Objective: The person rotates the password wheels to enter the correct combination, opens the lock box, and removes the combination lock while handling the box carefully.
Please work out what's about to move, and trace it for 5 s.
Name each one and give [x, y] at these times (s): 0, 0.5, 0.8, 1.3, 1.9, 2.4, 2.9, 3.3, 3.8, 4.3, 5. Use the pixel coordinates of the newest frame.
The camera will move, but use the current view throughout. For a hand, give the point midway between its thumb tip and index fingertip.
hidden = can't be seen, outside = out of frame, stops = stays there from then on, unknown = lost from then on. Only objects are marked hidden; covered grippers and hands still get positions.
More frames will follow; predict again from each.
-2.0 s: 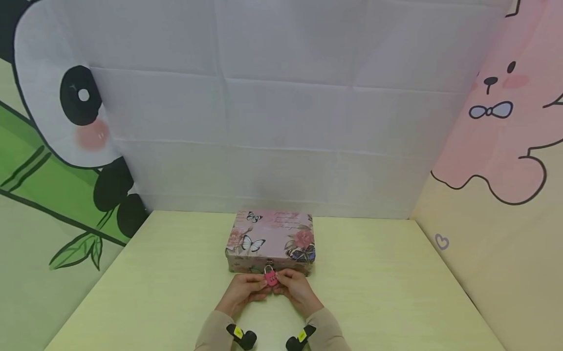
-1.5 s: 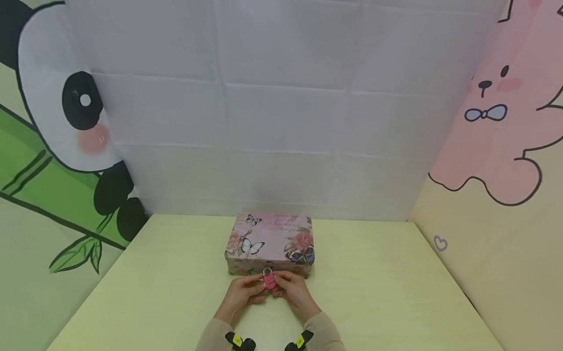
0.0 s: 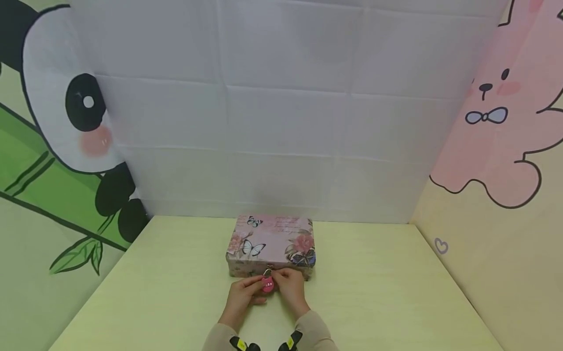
pink combination padlock: [267, 283] [267, 283] [266, 283] [267, 282] [269, 283] [271, 282] [275, 283] [282, 285] [291, 290] [303, 296] [318, 306]
left hand: [258, 278] [256, 279] [255, 278] [256, 278] [257, 278] [259, 276] [264, 277] [271, 279] [281, 283] [293, 289] [308, 299]
right hand: [264, 273] [265, 276] [265, 277] [266, 278] [268, 277] [270, 277] [275, 278] [281, 279] [291, 282] [303, 287] [317, 295]

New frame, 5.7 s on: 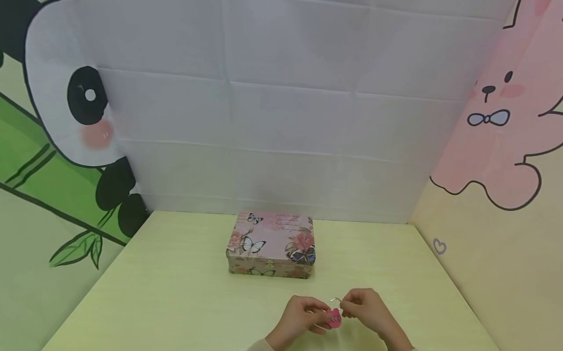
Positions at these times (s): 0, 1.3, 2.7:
pink combination padlock: [334, 317] [342, 342] [340, 344]
left hand: [323, 311] [330, 341] [328, 342]
right hand: [332, 306] [341, 333] [340, 336]

